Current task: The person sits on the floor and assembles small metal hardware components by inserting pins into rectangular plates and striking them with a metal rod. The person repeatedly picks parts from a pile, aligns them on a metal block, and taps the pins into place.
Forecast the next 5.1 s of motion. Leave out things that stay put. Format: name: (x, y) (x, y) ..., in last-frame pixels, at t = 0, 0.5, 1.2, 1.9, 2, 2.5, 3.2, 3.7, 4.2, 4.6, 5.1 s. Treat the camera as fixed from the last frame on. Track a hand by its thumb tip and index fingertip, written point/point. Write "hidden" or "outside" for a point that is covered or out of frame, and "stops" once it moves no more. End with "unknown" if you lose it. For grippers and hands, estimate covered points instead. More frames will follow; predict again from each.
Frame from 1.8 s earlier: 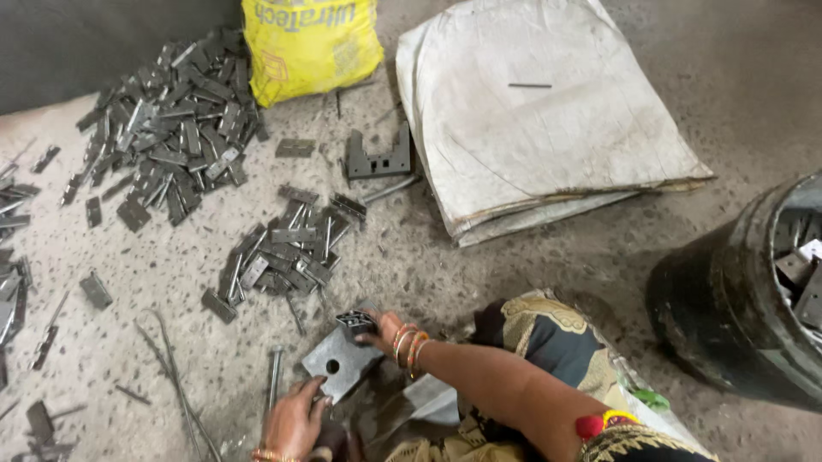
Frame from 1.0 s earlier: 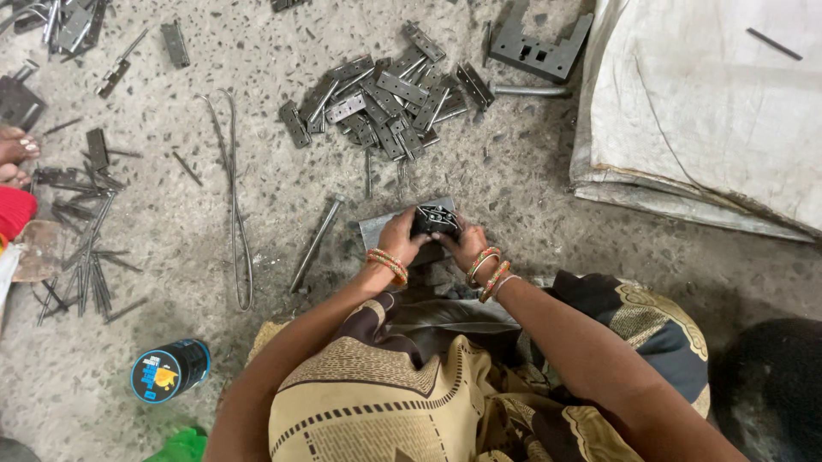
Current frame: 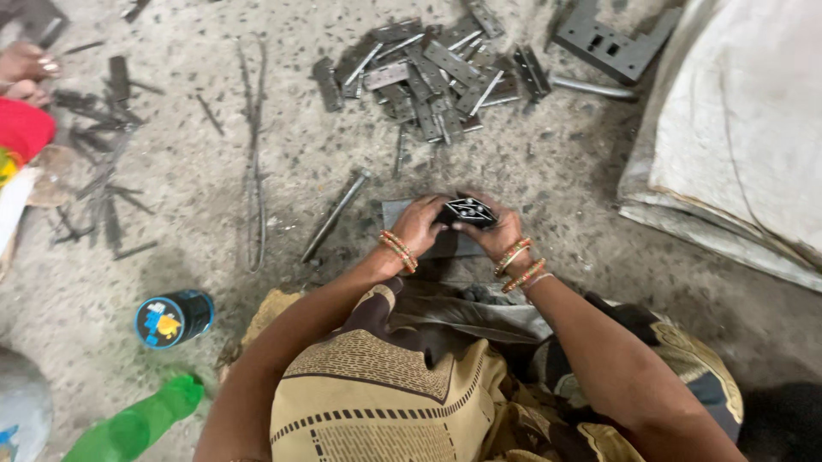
long steel bolt-shaped striking rod: (333, 218) (337, 210) (373, 150) (456, 217) (445, 211) (454, 219) (452, 208) (449, 223) (434, 223) stops
left hand: (444, 225)/(449, 198) (320, 231)/(316, 220) (367, 202)/(370, 188) (411, 237)/(414, 215) (405, 226)/(406, 210) (414, 237)/(416, 220) (409, 236)/(410, 217) (407, 242)/(407, 223) stops
right hand: (456, 228)/(463, 198) (457, 217)/(467, 193) (441, 214)/(453, 189) (438, 218)/(445, 198) (440, 216)/(447, 196) (440, 215)/(447, 196) (441, 211)/(449, 189) (440, 215)/(447, 193) stops

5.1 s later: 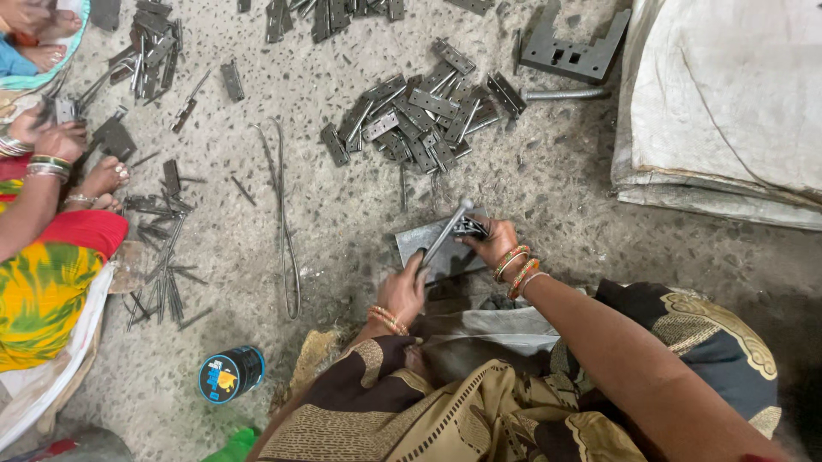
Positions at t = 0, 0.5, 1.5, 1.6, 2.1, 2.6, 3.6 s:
long steel bolt-shaped striking rod: (443, 239) (456, 231) (453, 227) (444, 238) (451, 240) (462, 247) (444, 230)
left hand: (427, 270)/(423, 252) (434, 264)/(432, 242) (431, 260)/(428, 242) (430, 268)/(426, 253) (438, 267)/(434, 258) (444, 274)/(440, 268) (427, 258)/(421, 256)

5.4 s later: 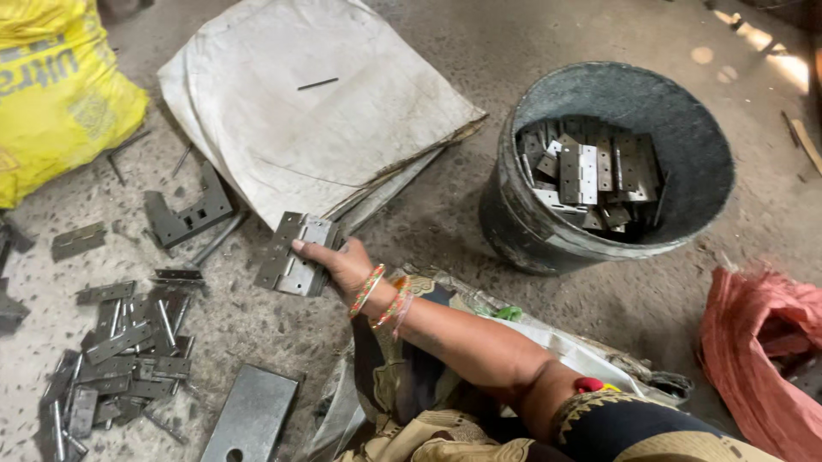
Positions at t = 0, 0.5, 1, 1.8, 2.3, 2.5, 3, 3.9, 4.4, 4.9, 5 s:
stack of metal hinges: (297, 254) (557, 160) (593, 168) hidden hidden hidden hidden hidden hidden hidden hidden
right hand: (300, 245)/(300, 241) (536, 176)/(515, 169) (465, 243)/(463, 223) (277, 294)/(273, 286) (260, 318)/(256, 309) (254, 317)/(250, 308) (272, 300)/(269, 292) (287, 283)/(284, 274) (289, 273)/(287, 264) (298, 267)/(298, 261) (295, 268)/(295, 261)

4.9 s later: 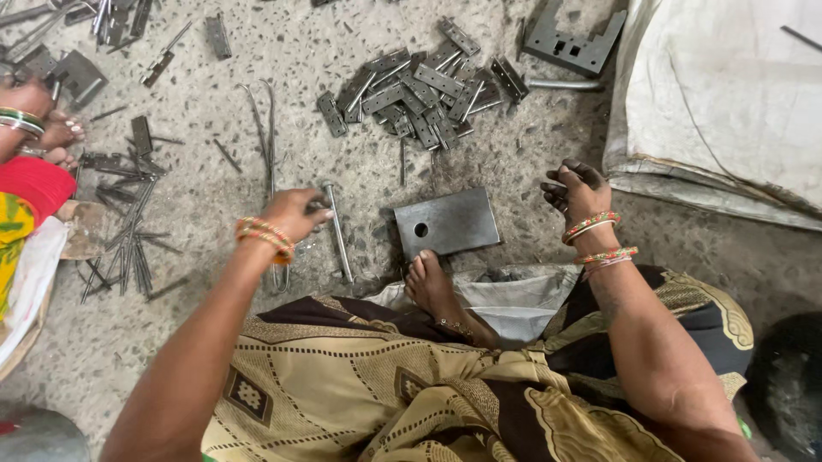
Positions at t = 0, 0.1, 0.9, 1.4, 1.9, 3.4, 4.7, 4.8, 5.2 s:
steel hinge with pin: hidden hidden hidden hidden hidden (445, 157) (457, 213) (456, 214) (463, 215)
left hand: (329, 216)/(328, 207) (359, 207)/(357, 199) (421, 100)/(394, 72) (435, 137)/(418, 114) (423, 179)/(417, 141) (442, 194)/(435, 185) (456, 202)/(454, 198) (457, 204)/(458, 202) (467, 210)/(465, 206)
right hand: (565, 167)/(566, 162) (563, 166)/(564, 160) (541, 178)/(540, 170) (525, 177)/(525, 168) (519, 169)/(519, 161) (458, 156)/(462, 140) (477, 175)/(468, 175) (472, 178)/(465, 176) (477, 183)/(475, 182)

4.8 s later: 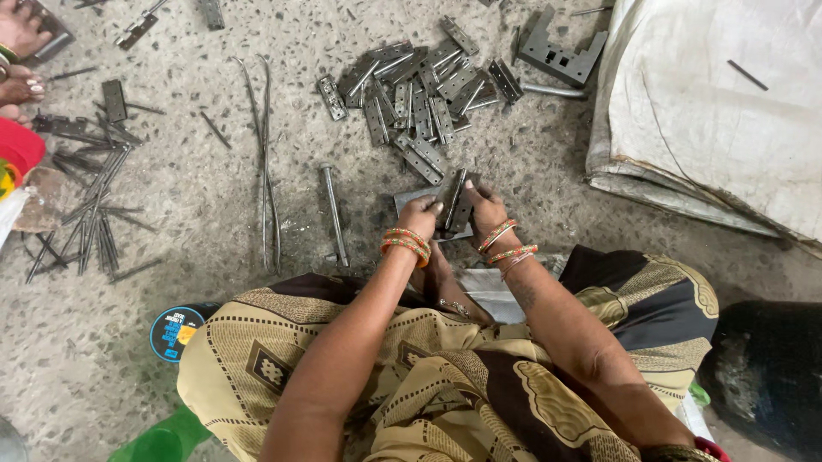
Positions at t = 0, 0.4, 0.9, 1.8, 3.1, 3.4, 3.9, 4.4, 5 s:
steel hinge with pin: (456, 201) (461, 204) (473, 209) (471, 224) (471, 224) (471, 224) hidden hidden hidden
steel hinge with pin: (428, 153) (428, 153) (428, 153) (431, 155) (460, 206) (467, 213) stops
steel hinge with pin: (419, 162) (419, 162) (419, 162) (419, 162) (419, 162) (419, 162) (422, 156) (420, 153) (464, 160)
left hand: (446, 198)/(446, 197) (455, 205)/(452, 202) (446, 198)/(444, 191) (411, 183)/(409, 173) (417, 183)/(415, 174) (416, 182)/(414, 174) (414, 181)/(410, 173) (410, 178)/(406, 169) (434, 168)/(434, 170)
right hand: (465, 172)/(457, 170) (469, 177)/(466, 177) (468, 187)/(484, 181) (443, 163)/(449, 146) (472, 203)/(475, 194) (480, 211)/(487, 195) (428, 170)/(437, 150) (420, 171)/(427, 144) (465, 170)/(464, 153)

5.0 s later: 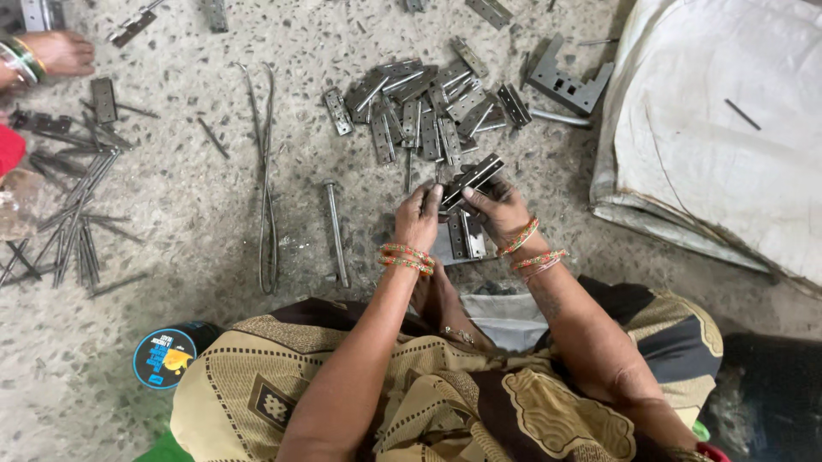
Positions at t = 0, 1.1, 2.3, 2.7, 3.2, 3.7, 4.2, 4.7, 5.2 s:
steel hinge with pin: (470, 182) (516, 228) (523, 239) (527, 242) (507, 224) (489, 223) (543, 230) outside hidden
left hand: (437, 187)/(437, 188) (480, 252)/(471, 218) (473, 248)/(476, 222) (474, 247)/(475, 226) (453, 242)/(463, 218) (445, 231)/(452, 220) (398, 203)/(396, 210) unknown
right hand: (470, 191)/(468, 173) (500, 236)/(493, 192) (496, 235)/(486, 210) (498, 238)/(489, 212) (490, 227)/(483, 215) (476, 220)/(469, 219) (502, 224)/(498, 212) outside outside

